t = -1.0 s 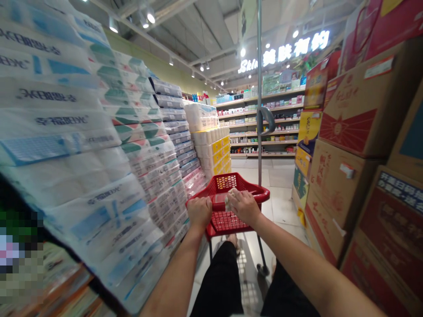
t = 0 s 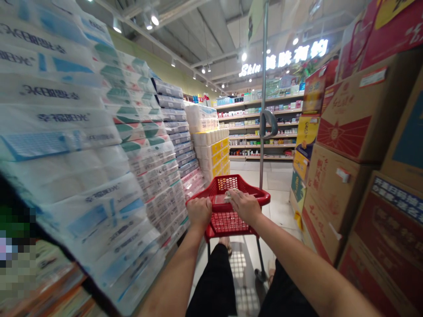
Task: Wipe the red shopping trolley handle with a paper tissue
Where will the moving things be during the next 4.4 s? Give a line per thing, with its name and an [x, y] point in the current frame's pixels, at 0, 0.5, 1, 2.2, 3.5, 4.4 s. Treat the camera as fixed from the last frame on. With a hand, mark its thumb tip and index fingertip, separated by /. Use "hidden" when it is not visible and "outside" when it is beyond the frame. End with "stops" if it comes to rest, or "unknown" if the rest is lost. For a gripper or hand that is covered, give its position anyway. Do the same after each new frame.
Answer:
right hand: [231, 200]/[228, 191] [235, 210]/[222, 208] [231, 204]/[225, 195] [224, 194]/[223, 192] [222, 197]/[222, 193] [229, 197]/[228, 191]

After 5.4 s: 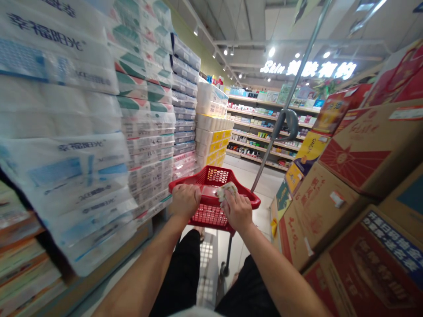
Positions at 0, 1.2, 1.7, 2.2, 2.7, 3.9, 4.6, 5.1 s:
crumpled white paper tissue: [226, 193] [217, 188] [215, 188] [215, 196] [214, 195] [214, 189] [216, 193] [220, 188]
right hand: [226, 200]/[225, 190] [215, 194]/[217, 184] [216, 193]/[215, 184] [214, 208]/[211, 196] [215, 202]/[213, 191] [212, 195]/[212, 185] [216, 201]/[214, 189] [221, 192]/[220, 184]

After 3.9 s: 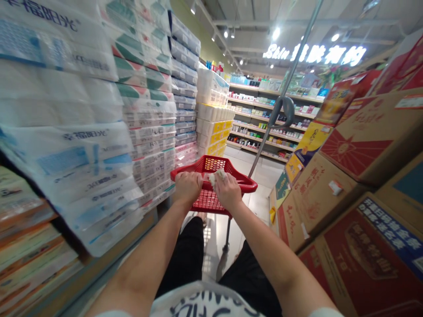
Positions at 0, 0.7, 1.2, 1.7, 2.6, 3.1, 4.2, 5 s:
crumpled white paper tissue: [217, 178] [219, 182] [223, 177] [226, 181] [231, 184] [236, 180] [236, 182] [233, 176]
left hand: [200, 176]/[199, 181] [200, 176]/[199, 181] [200, 177]/[199, 181] [200, 177]/[199, 180] [198, 179]/[197, 180] [218, 178]/[218, 171] [215, 172]/[214, 174] [215, 172]/[214, 174]
right hand: [216, 183]/[215, 174] [219, 189]/[217, 178] [224, 180]/[223, 173] [229, 176]/[231, 176] [230, 192]/[229, 182] [235, 188]/[234, 177] [236, 189]/[234, 179] [233, 176]/[233, 177]

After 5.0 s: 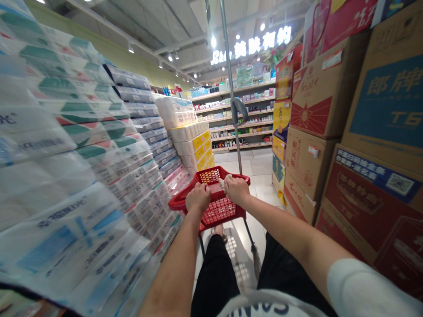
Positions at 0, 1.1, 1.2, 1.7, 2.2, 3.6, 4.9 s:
crumpled white paper tissue: [225, 183] [216, 186] [216, 188] [215, 189] [217, 188] [227, 187] [232, 185]
right hand: [225, 183]/[226, 183] [216, 195]/[211, 186] [217, 199]/[211, 189] [215, 197]/[210, 187] [218, 193]/[215, 185] [230, 193]/[226, 186] [234, 188]/[231, 185]

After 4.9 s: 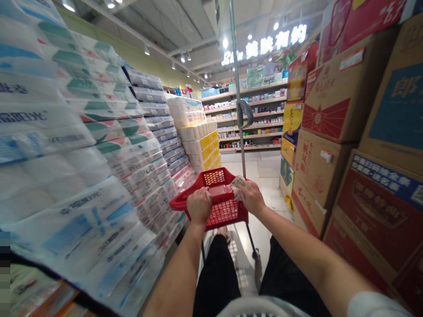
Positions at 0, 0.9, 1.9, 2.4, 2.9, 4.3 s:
crumpled white paper tissue: [238, 186] [245, 192] [242, 184] [242, 184] [242, 183] [243, 186]
right hand: [240, 189]/[237, 186] [239, 182]/[241, 189] [244, 179]/[240, 183] [240, 185]/[242, 183] [243, 182]/[241, 183] [250, 179]/[243, 182]

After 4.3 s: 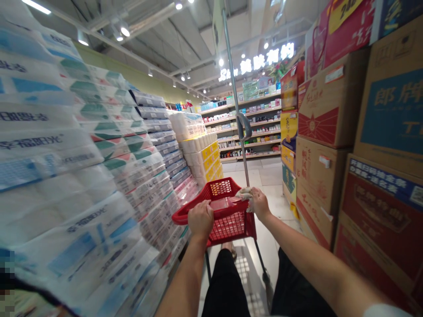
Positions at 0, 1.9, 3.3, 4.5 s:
crumpled white paper tissue: [246, 195] hidden [237, 203] [234, 201]

